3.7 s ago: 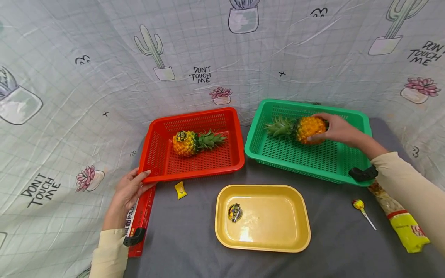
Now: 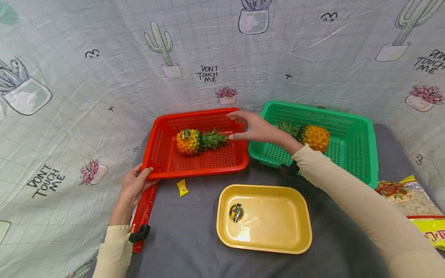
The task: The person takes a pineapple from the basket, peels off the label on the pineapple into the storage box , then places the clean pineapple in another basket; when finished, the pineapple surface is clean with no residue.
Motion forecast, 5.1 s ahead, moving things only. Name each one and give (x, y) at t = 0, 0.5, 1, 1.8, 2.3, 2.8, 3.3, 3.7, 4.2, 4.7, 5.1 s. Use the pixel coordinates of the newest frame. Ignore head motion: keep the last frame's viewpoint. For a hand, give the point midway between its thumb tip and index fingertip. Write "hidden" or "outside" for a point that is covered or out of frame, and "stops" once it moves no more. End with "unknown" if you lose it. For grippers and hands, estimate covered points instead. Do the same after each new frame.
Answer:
small yellow-orange pineapple with green crown: (197, 141) (197, 141) (197, 141) (197, 141) (196, 141) (196, 141) (196, 141) (194, 142) (189, 140) (183, 136) (176, 141)
round black and yellow label: (186, 134) (186, 134) (186, 134) (186, 134) (186, 134) (186, 134) (186, 134) (182, 137) (177, 134) (170, 129) (162, 134)
right hand: (226, 126) (210, 124) (204, 126) (205, 133) (204, 138) (204, 139) (203, 140) (202, 141) (198, 139) (194, 136) (188, 140)

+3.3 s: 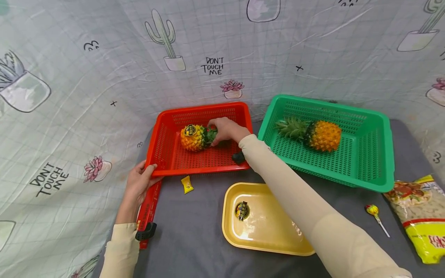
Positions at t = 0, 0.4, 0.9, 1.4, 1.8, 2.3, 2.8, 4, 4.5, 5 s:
small yellow-orange pineapple with green crown: (200, 137) (198, 139) (193, 136) (187, 132) (179, 139) (182, 144) (187, 159) (184, 212) (186, 224) (184, 225)
round black and yellow label: (190, 130) (186, 133) (180, 130) (173, 125) (165, 131) (168, 137) (172, 152) (170, 214) (172, 231) (170, 234)
right hand: (207, 136) (206, 137) (202, 135) (198, 133) (192, 138) (196, 142) (200, 155) (198, 199) (197, 211) (193, 212)

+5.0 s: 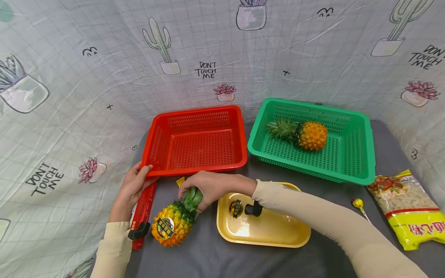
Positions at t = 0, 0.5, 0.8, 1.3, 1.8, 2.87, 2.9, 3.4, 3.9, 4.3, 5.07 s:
small yellow-orange pineapple with green crown: (178, 219) (182, 214) (184, 212) (184, 212) (184, 212) (185, 211) (185, 212) (184, 211) (183, 215) stops
round black and yellow label: (165, 228) (170, 220) (174, 215) stops
left hand: (148, 162) (149, 162) (148, 163) (144, 176) (163, 195) (179, 213) stops
right hand: (187, 207) (191, 204) (194, 204) (193, 203) (194, 201) (197, 197) (197, 197) (190, 202) (178, 203) (177, 204) (173, 207)

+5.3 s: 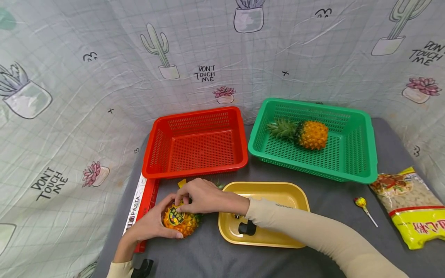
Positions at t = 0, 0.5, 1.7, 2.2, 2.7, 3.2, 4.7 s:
round black and yellow label: (176, 216) (180, 218) (190, 204) (209, 198) (231, 202) (252, 211) (258, 218)
right hand: (175, 209) (177, 211) (189, 202) (209, 193) (229, 197) (249, 206) (254, 208)

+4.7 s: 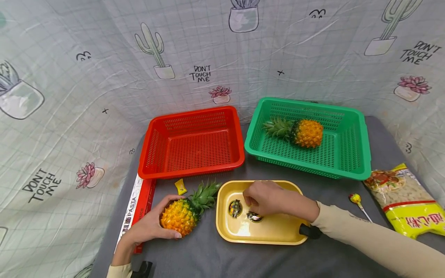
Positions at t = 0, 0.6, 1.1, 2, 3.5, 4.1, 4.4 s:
left hand: (179, 215) (180, 215) (179, 215) (179, 214) (142, 183) (136, 166) (140, 166)
right hand: (251, 207) (216, 202) (190, 206) (182, 213) stops

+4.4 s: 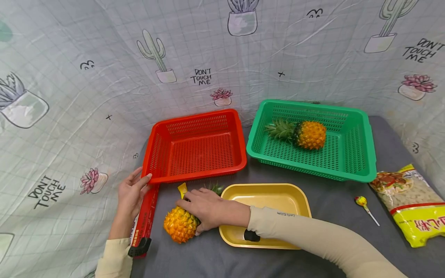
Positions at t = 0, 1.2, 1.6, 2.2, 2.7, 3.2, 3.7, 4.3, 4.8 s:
small yellow-orange pineapple with green crown: (186, 220) (181, 224) (179, 223) (178, 223) (194, 197) (213, 169) (252, 140) (283, 137) (278, 142)
right hand: (184, 220) (179, 225) (177, 224) (175, 223) (191, 197) (210, 169) (248, 141) (281, 137) (278, 143)

